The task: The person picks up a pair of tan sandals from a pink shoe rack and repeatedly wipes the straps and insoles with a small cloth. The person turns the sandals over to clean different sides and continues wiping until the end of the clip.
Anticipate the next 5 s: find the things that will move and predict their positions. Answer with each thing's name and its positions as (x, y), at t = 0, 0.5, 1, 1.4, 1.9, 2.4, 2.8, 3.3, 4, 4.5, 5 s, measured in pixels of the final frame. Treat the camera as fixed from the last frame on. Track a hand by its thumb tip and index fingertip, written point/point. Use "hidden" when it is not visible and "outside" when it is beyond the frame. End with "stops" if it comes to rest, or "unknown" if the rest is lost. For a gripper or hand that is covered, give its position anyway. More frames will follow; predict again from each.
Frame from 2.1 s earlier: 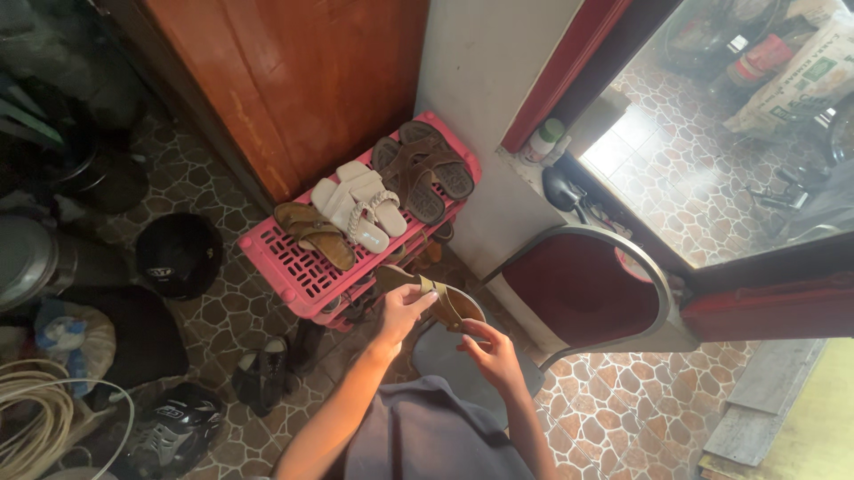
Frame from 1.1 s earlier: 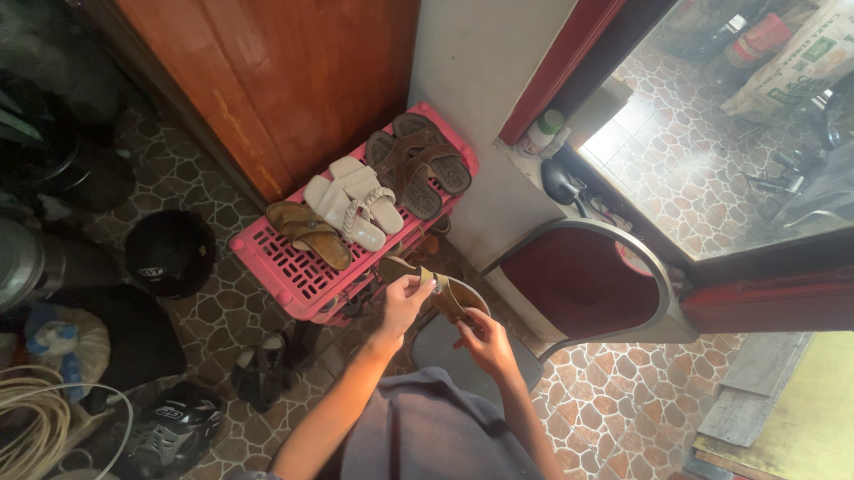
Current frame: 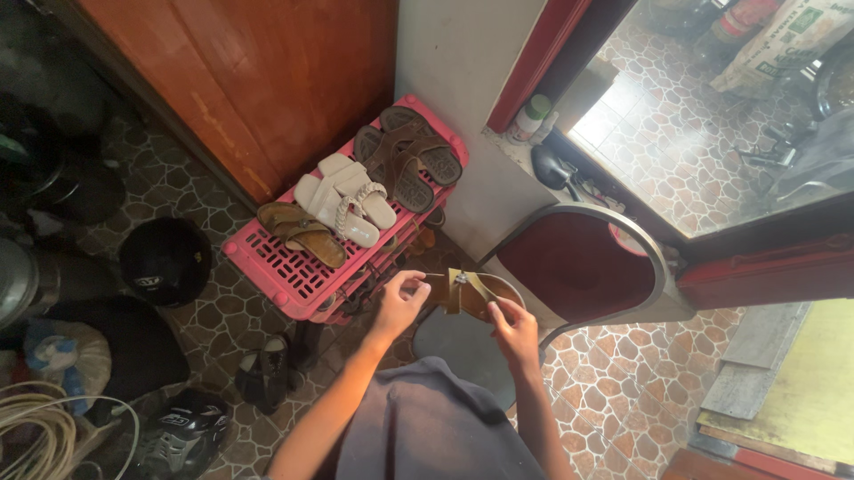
tan sandal with buckle: (458, 293) (455, 309) (448, 315) (449, 314) (444, 322) (441, 323) (437, 333) (426, 334) (430, 329) (435, 324) (455, 295)
left hand: (427, 285)/(423, 274) (445, 312)/(446, 293) (441, 317)/(438, 302) (439, 317)/(436, 301) (439, 332)/(447, 311) (439, 325)/(443, 305) (437, 327)/(440, 316) (427, 318)/(431, 307) (436, 328)/(428, 310) (433, 309)/(434, 299) (431, 304)/(427, 284)
right hand: (489, 304)/(492, 296) (481, 316)/(484, 309) (472, 322)/(475, 315) (480, 321)/(478, 316) (475, 324)/(474, 320) (475, 321)/(472, 316) (470, 325)/(468, 323) (465, 322)/(461, 321) (465, 322)/(462, 320) (467, 322)/(463, 319) (498, 307)/(492, 302)

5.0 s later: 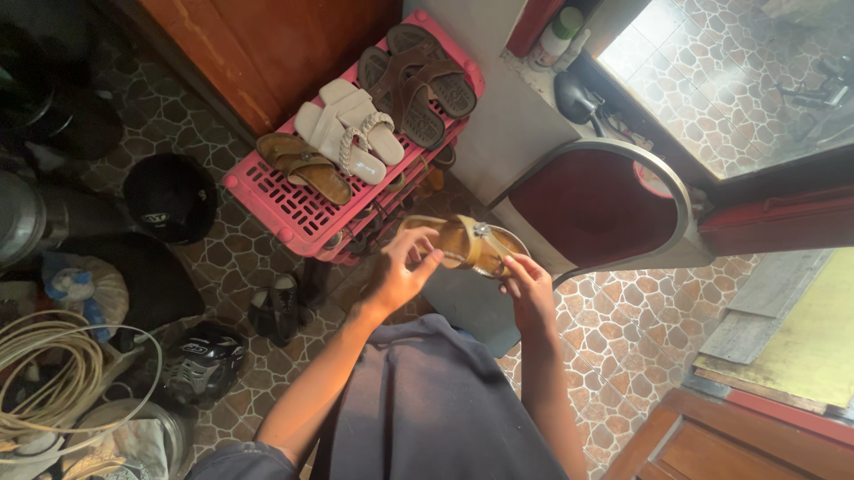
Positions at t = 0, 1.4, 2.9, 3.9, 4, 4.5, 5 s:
tan sandal with buckle: (464, 245) (451, 259) (436, 239) (439, 254) (438, 256) (444, 277) (444, 262)
left hand: (439, 254)/(435, 233) (464, 276)/(467, 249) (439, 249)/(427, 242) (383, 256)/(377, 246) (389, 259)/(378, 240) (439, 315)/(444, 250) (438, 295)/(434, 237)
right hand: (509, 259)/(502, 254) (468, 294)/(486, 234) (448, 295)/(448, 275) (453, 272)/(453, 261) (452, 276)/(452, 262) (453, 294)/(450, 272) (480, 273)/(473, 259)

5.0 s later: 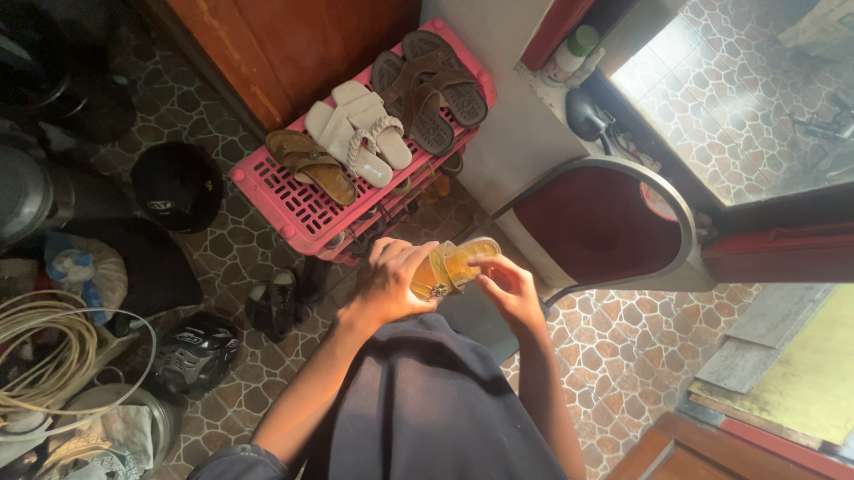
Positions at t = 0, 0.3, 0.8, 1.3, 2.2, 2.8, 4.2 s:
tan sandal with buckle: (444, 268) (447, 244) (438, 235) (428, 252) (430, 254) (435, 252) (408, 209)
left hand: (435, 301)/(436, 242) (435, 285)/(423, 225) (434, 275)/(413, 213) (422, 288)/(405, 236) (420, 294)/(400, 242) (419, 286)/(401, 235) (426, 256)/(432, 252)
right hand: (479, 281)/(473, 267) (474, 273)/(470, 260) (494, 238)/(489, 238) (462, 231)/(461, 235) (474, 224)/(463, 226) (479, 237)/(477, 225) (454, 265)/(444, 266)

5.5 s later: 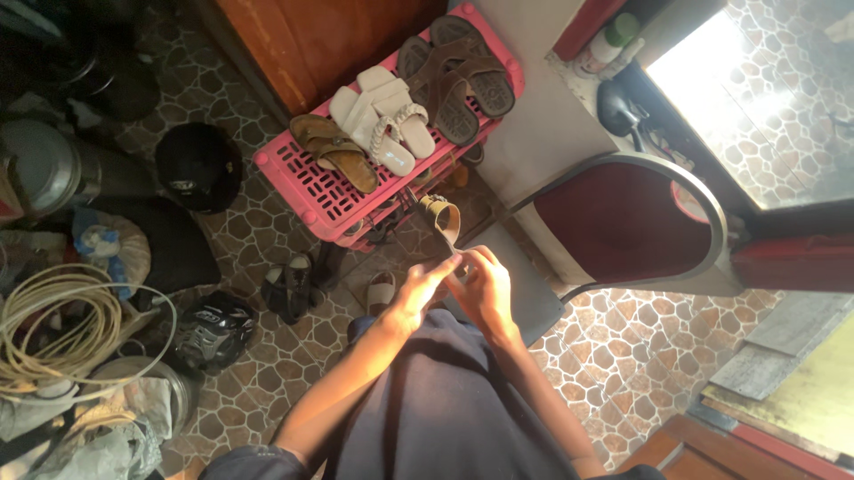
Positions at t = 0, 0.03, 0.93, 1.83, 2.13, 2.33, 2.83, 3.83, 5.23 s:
tan sandal with buckle: (443, 227) (444, 226) (476, 258) (481, 226) (496, 215) (497, 207) (474, 211) (505, 212) (511, 220)
left hand: (453, 261)/(459, 264) (450, 262)/(457, 264) (456, 277)/(442, 241) (464, 272)/(479, 261) (442, 246)/(432, 206) (461, 268)/(458, 251) (460, 266)/(446, 259) (468, 256)/(458, 240) (475, 235)/(463, 194)
right hand: (448, 271)/(455, 256) (446, 270)/(453, 255) (477, 290)/(480, 271) (486, 275)/(477, 276) (497, 271)/(487, 269) (494, 268)/(484, 261) (474, 273)/(468, 263) (476, 274)/(475, 258) (500, 263)/(494, 262)

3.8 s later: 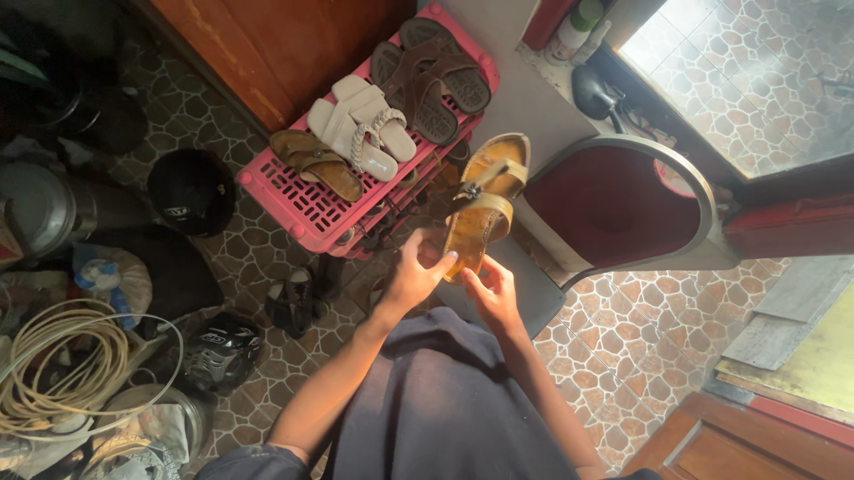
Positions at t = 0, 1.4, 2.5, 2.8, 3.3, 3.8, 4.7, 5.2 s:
tan sandal with buckle: (483, 207) (491, 213) (440, 130) (450, 147) (458, 147) (476, 180) (499, 257) (494, 265)
left hand: (451, 254)/(440, 240) (454, 233)/(438, 194) (449, 158)/(436, 133) (459, 166)/(444, 149) (463, 183)/(455, 159) (437, 171)/(435, 148) (482, 248)/(470, 226) (474, 245)/(469, 241)
right hand: (462, 271)/(460, 256) (486, 258)/(479, 258) (460, 206)/(459, 197) (457, 194)/(460, 173) (465, 183)/(465, 164) (476, 198)/(480, 186) (503, 273)/(506, 259) (500, 271)/(497, 270)

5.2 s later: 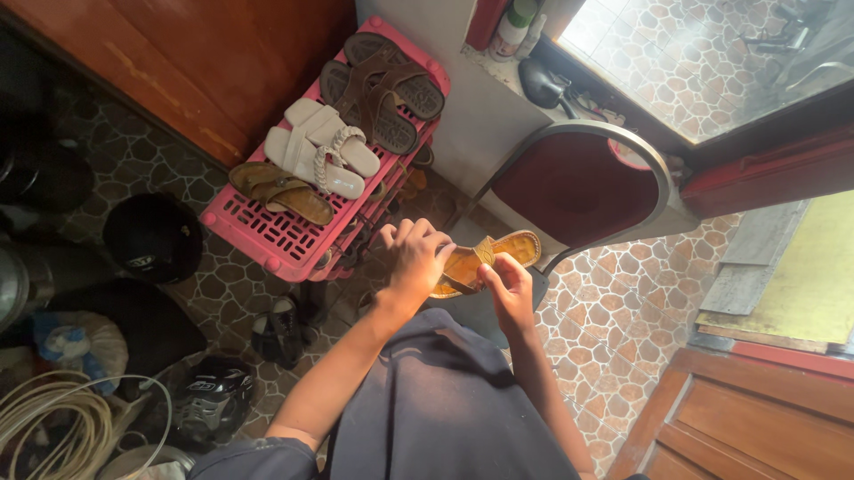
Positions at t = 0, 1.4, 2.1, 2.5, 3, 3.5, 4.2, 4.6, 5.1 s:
tan sandal with buckle: (476, 264) (474, 254) (486, 265) (508, 285) (506, 288) (507, 291) (505, 281) (491, 286) (447, 329)
left hand: (453, 247)/(448, 244) (455, 267)/(451, 255) (481, 287)/(482, 272) (492, 311)/(494, 278) (495, 312)/(510, 286) (495, 323)/(507, 305) (510, 296)/(504, 281) (491, 301)/(485, 278) (442, 354)/(435, 320)
right hand: (483, 269)/(480, 268) (483, 275)/(486, 250) (489, 301)/(496, 265) (494, 327)/(504, 285) (505, 336)/(507, 316) (508, 329)/(522, 304) (517, 296)/(517, 278) (497, 296)/(501, 279) (454, 330)/(458, 316)

